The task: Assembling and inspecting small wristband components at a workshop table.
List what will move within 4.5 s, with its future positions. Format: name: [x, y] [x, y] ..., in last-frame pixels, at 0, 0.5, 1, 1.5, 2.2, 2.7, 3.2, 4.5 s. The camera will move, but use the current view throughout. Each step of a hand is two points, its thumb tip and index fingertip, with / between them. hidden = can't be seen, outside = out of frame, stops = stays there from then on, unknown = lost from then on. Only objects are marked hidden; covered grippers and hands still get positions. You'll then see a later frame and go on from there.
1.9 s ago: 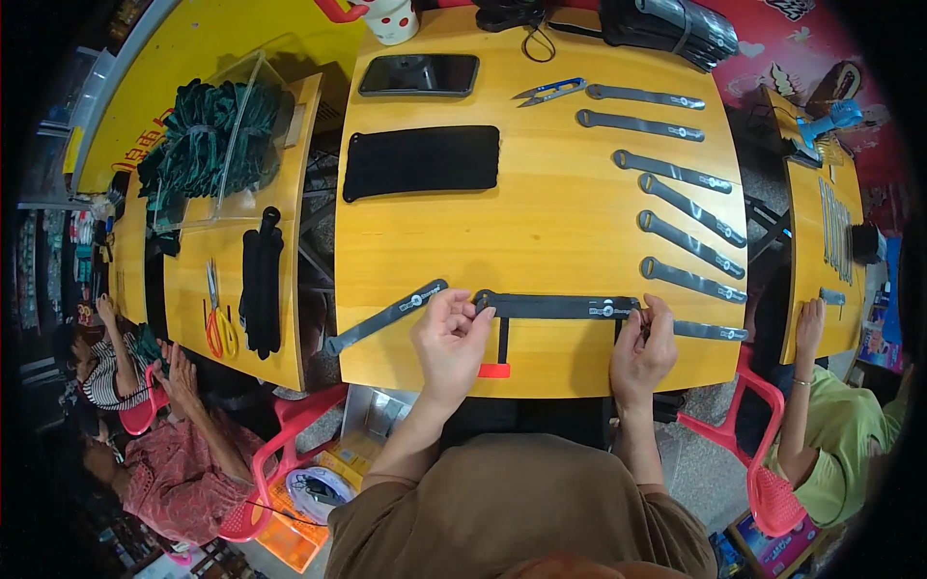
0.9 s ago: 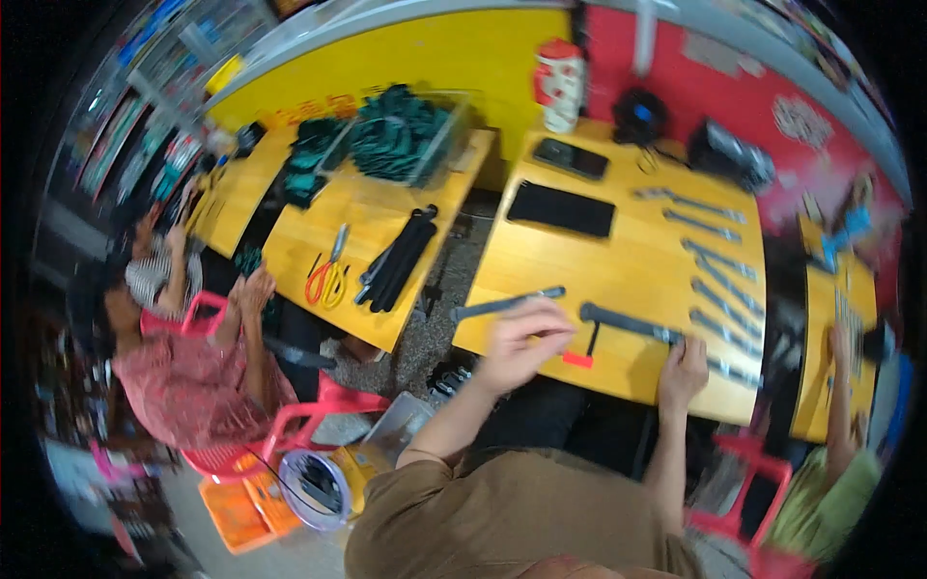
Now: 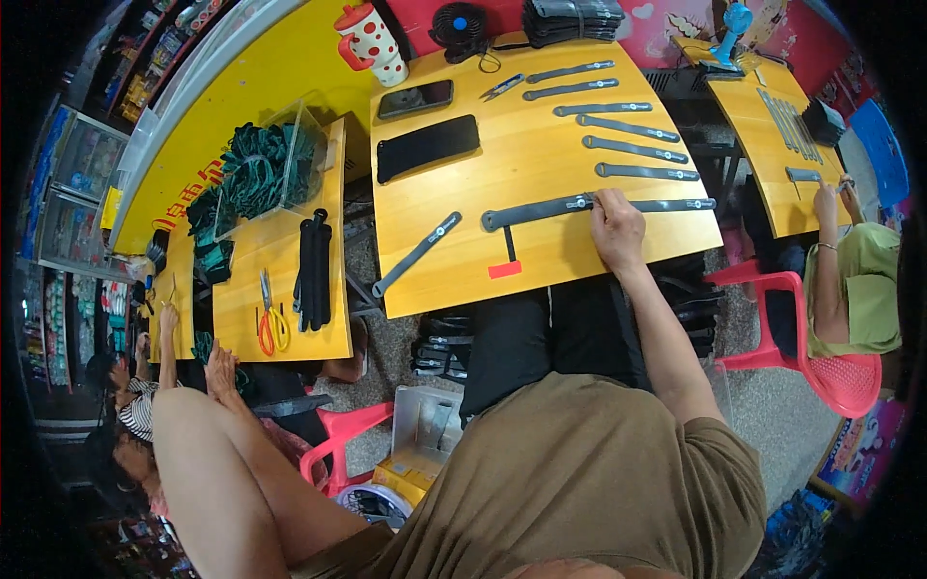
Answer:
gray strap with white logo: [417, 253] [417, 253] [424, 254] [495, 284] [560, 265] [548, 226] stops
left hand: [208, 357]/[217, 336] [292, 429]/[297, 413] [445, 246]/[435, 234] [515, 287]/[517, 282] [521, 276]/[519, 271] [495, 244]/[486, 235] stops
right hand: [602, 205]/[600, 202] [609, 205]/[607, 201] [604, 207]/[601, 202] [563, 274]/[565, 258] [612, 258]/[613, 256] [612, 216]/[617, 206] stops

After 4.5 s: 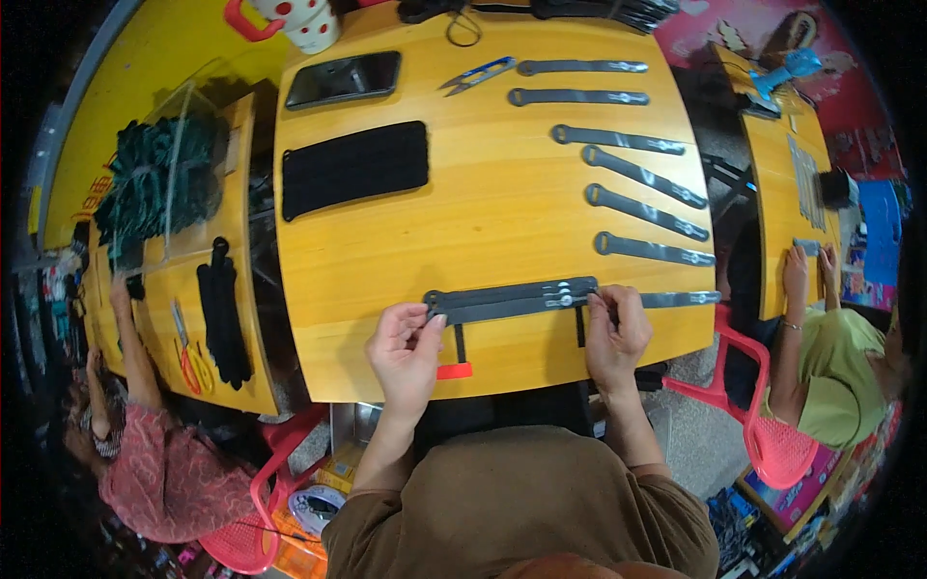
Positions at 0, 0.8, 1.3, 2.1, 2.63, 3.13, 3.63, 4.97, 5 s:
gray strap with white logo: [671, 300] [671, 300] [671, 300] [671, 300] [654, 267] [609, 479] [526, 356] [513, 311] [512, 311]
left hand: [440, 317]/[424, 308] [441, 317]/[422, 307] [434, 314]/[421, 306] [418, 293]/[415, 288] [399, 323]/[398, 319] [563, 457]/[572, 440] [454, 366]/[459, 358] [436, 319]/[423, 307] [436, 319]/[423, 306]
right hand: [599, 298]/[604, 296] [602, 295]/[606, 293] [597, 297]/[597, 293] [675, 316]/[679, 316] [708, 275]/[710, 277] [667, 495]/[689, 486] [617, 352]/[615, 349] [593, 301]/[597, 297] [593, 301]/[597, 297]

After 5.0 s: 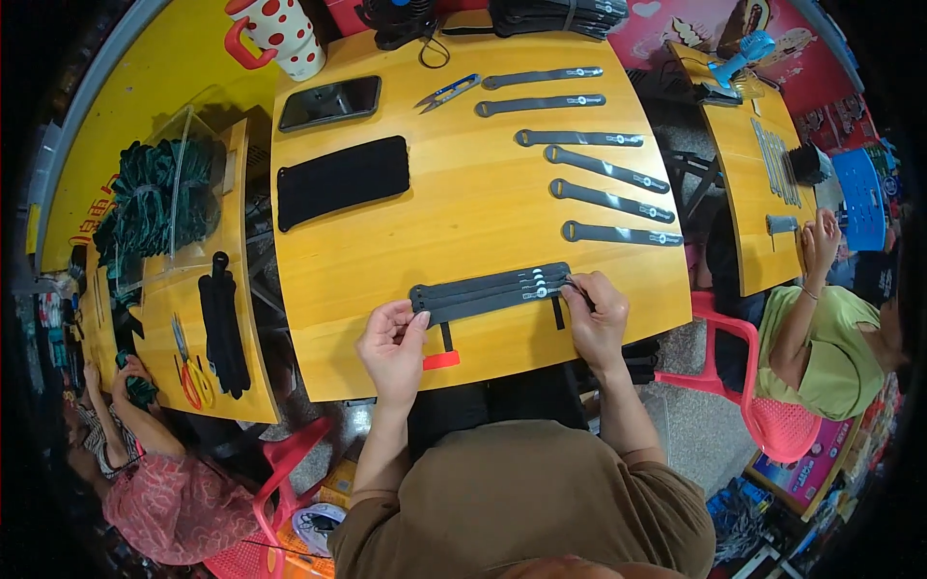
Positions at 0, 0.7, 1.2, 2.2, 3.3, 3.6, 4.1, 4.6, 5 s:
left hand: [423, 315]/[410, 304] [429, 312]/[415, 303] [428, 314]/[411, 305] [427, 308]/[410, 304] [421, 303]/[408, 293] [420, 303]/[404, 291] [414, 290]/[412, 285] [389, 294]/[390, 287] [394, 291]/[393, 285]
right hand: [568, 288]/[571, 283] [574, 286]/[575, 282] [574, 287]/[575, 281] [571, 284]/[580, 275] [570, 279]/[579, 272] [568, 279]/[578, 272] [569, 271]/[579, 268] [675, 232]/[685, 236] [671, 236]/[676, 238]

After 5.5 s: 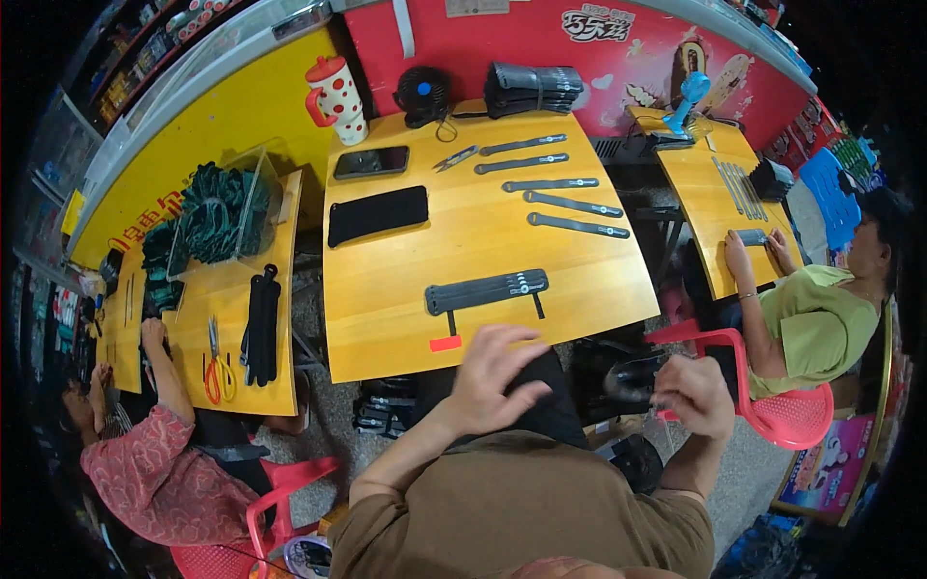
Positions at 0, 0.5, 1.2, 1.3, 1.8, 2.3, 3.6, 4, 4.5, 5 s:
gray strap with white logo: [601, 398] [537, 353] [491, 307] stops
left hand: [537, 382]/[535, 347] [479, 373]/[485, 369] [435, 325]/[436, 328] [436, 326]/[436, 329] [435, 327]/[435, 329] [434, 325]/[435, 328] [444, 322]/[433, 322] [442, 321]/[432, 320] [434, 310]/[428, 311] [414, 291]/[414, 288]
right hand: [661, 391]/[666, 383] [600, 335]/[603, 329] [551, 298]/[552, 291] [552, 300]/[553, 294] [551, 299]/[555, 294] [551, 298]/[555, 293] [557, 297]/[559, 292] [556, 293]/[557, 290] [566, 284]/[565, 279] [564, 269]/[565, 266]

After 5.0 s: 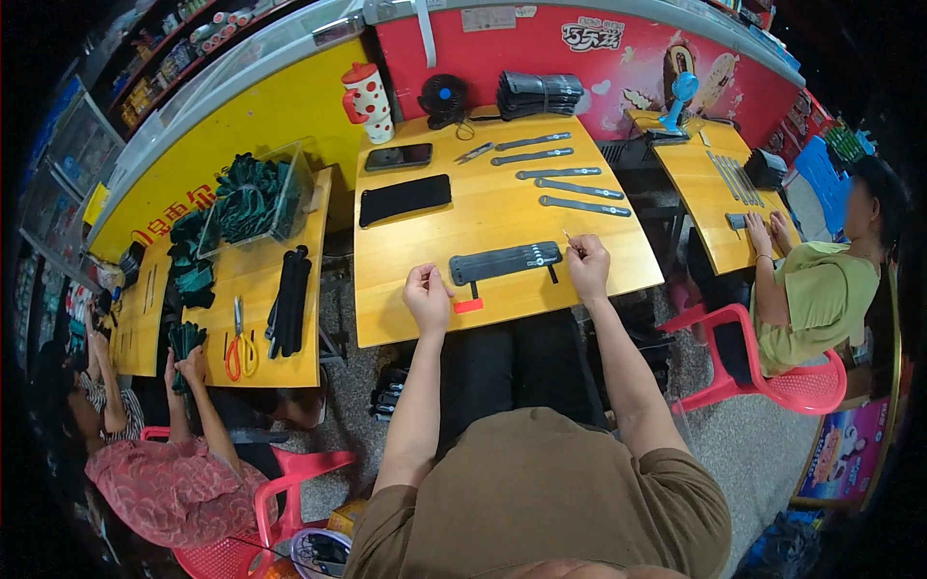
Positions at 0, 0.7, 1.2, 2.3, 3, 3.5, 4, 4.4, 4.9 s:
gray strap with white logo: [585, 206] [585, 206] [585, 206] [585, 206] [564, 273] [541, 336] [525, 299] [515, 289] [507, 283]
left hand: [435, 267]/[435, 266] [431, 265]/[431, 263] [435, 266]/[435, 264] [443, 278]/[444, 275] [473, 296]/[468, 285] [494, 330]/[499, 331] [475, 313]/[476, 312] [465, 302]/[465, 296] [459, 297]/[447, 284]
right hand: [571, 247]/[572, 243] [551, 251]/[562, 243] [553, 249]/[562, 245] [571, 229]/[571, 229] [576, 261]/[572, 257] [598, 344]/[596, 335] [583, 291]/[584, 290] [569, 278]/[571, 277] [562, 272]/[563, 269]

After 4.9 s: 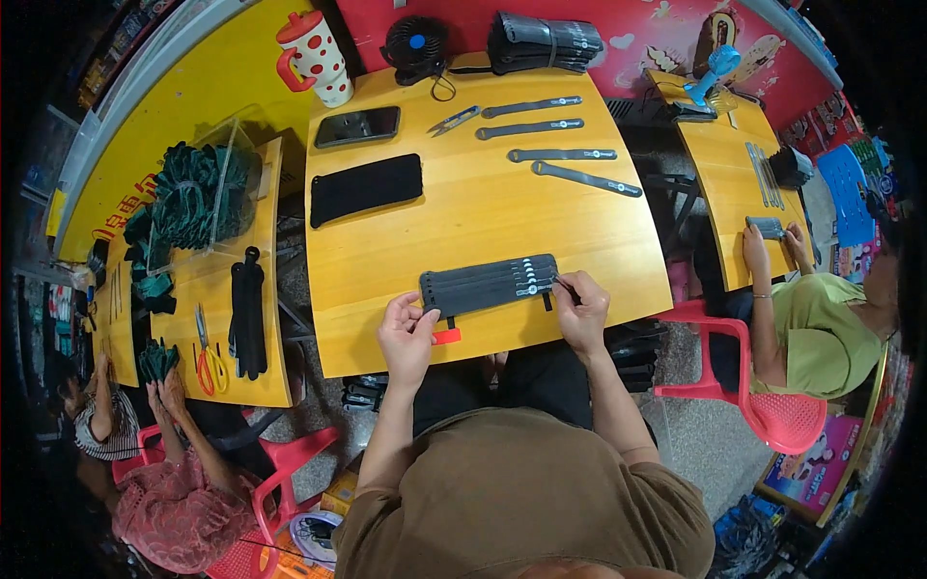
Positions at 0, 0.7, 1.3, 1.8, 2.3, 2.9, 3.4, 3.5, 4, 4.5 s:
right hand: [559, 285]/[560, 283] [558, 286]/[562, 281] [560, 285]/[567, 280] [558, 287]/[565, 280] [563, 286]/[569, 283] [567, 285]/[572, 282] [559, 287]/[567, 283] [559, 287]/[569, 281] [563, 288]/[573, 276] [568, 277]/[571, 261]

